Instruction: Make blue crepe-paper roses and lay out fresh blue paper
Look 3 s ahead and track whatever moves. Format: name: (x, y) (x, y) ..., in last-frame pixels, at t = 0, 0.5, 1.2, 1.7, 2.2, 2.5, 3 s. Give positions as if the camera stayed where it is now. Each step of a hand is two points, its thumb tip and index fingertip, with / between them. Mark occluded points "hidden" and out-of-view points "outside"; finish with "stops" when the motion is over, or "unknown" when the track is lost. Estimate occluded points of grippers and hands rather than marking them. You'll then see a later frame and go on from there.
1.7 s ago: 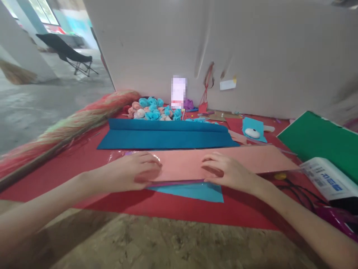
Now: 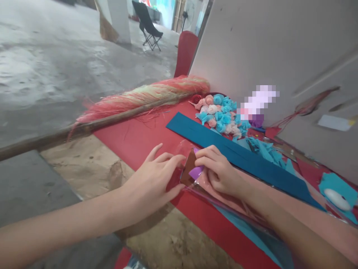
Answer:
long turquoise crepe paper sheet: hidden (186, 175) (186, 175) (192, 168) (194, 173) (201, 165) (203, 167)
plastic pack of peach and colored crepe paper: (268, 202) (263, 203) (264, 208) (273, 210) (272, 211) (274, 212) (277, 212)
left hand: (183, 183)/(186, 168) (180, 183)/(195, 168) (179, 178)/(192, 179) (189, 173)/(177, 179) (191, 175)/(182, 181) (193, 170)/(193, 176) (203, 157)/(204, 161)
right hand: (206, 166)/(194, 170) (208, 167)/(194, 166) (206, 165)/(189, 168) (205, 164)/(196, 170) (204, 164)/(202, 172) (204, 158)/(202, 161) (203, 156)/(201, 155)

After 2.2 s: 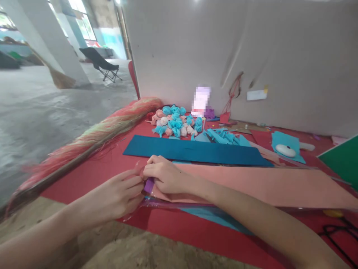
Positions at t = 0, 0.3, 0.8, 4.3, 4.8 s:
long turquoise crepe paper sheet: (145, 191) (148, 181) (149, 182) (104, 97) (202, 140)
left hand: (141, 194)/(138, 203) (142, 189)/(146, 193) (148, 173)/(152, 176) unknown
right hand: (155, 178)/(151, 187) (151, 173)/(150, 177) (147, 173)/(148, 171) (229, 109)/(226, 108) (262, 128)/(261, 127)

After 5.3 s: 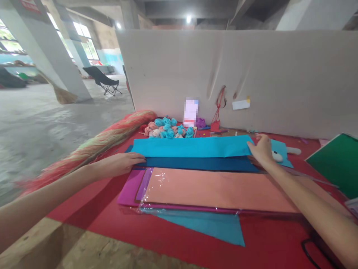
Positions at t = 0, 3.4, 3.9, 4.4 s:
plastic pack of peach and colored crepe paper: (227, 191) (227, 191) (227, 191) (210, 213)
left hand: (130, 166)/(147, 164) (129, 192)/(133, 180) (127, 203)/(128, 183) (121, 207)/(128, 183)
right hand: (245, 136)/(247, 131) (265, 183)/(265, 163) (161, 220)/(155, 172) (147, 185)/(135, 193)

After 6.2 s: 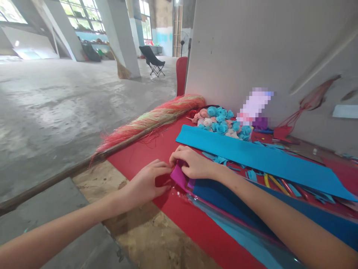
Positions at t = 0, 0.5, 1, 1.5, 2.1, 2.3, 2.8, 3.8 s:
plastic pack of peach and colored crepe paper: (252, 232) (253, 229) (266, 232) (269, 234) (264, 235) (265, 237) (273, 236) (327, 262)
magenta folded crepe paper: (178, 176) (181, 172) (183, 169) (187, 170) (184, 184) (185, 184) hidden hidden
left hand: (171, 185)/(176, 182) (182, 168)/(187, 173) (194, 161)/(197, 166) (200, 161)/(202, 162) (179, 164)/(189, 168) (180, 160)/(188, 166) (179, 162)/(189, 166) (234, 206)/(237, 191)
right hand: (184, 166)/(173, 169) (188, 165)/(176, 153) (208, 208)/(209, 156) (199, 185)/(199, 153) (186, 180)/(177, 172) (186, 182)/(178, 176) (206, 183)/(199, 182) (300, 185)/(295, 170)

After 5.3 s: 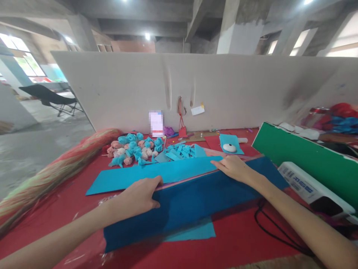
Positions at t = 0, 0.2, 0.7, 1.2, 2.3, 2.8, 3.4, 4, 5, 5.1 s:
dark blue folded crepe paper: (199, 198) (198, 190) (223, 127) (217, 127) (202, 129) (205, 134) stops
long turquoise crepe paper sheet: (157, 173) (157, 173) (157, 173) (157, 173) (157, 173) (157, 173) (160, 175) (153, 162) (197, 151) (197, 149)
plastic pack of peach and colored crepe paper: (193, 181) (192, 169) (220, 137) (215, 134) (202, 136) (206, 140) stops
cut turquoise crepe paper piece: (190, 232) (190, 232) (190, 232) (190, 232) (190, 232) (190, 232) (167, 219) (167, 204) (167, 204) (164, 197)
left hand: (159, 204)/(160, 193) (158, 193)/(158, 180) (182, 130)/(183, 130) (179, 145)/(180, 139) (181, 138)/(181, 134) (166, 183)/(173, 186) (151, 244)/(166, 222) (155, 223)/(167, 206) (154, 214)/(167, 204) (154, 198)/(163, 195)
right hand: (212, 166)/(215, 164) (215, 150)/(227, 159) (217, 116)/(221, 117) (213, 121)/(215, 120) unknown

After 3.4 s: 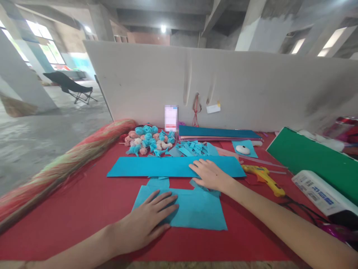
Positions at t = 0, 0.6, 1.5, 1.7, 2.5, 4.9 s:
long turquoise crepe paper sheet: (176, 167) (172, 153) (215, 148) (215, 145) hidden (177, 201)
cut turquoise crepe paper piece: (180, 208) (180, 194) (178, 194) (176, 187) (176, 184) hidden
left hand: (169, 225)/(183, 209) (172, 209)/(182, 195) (170, 200)/(182, 194) (171, 186)/(178, 185) (184, 208)/(198, 195) (99, 159)/(97, 155)
right hand: (193, 176)/(191, 169) (186, 151)/(185, 146) (207, 127)/(208, 131) (209, 126)/(208, 130) unknown

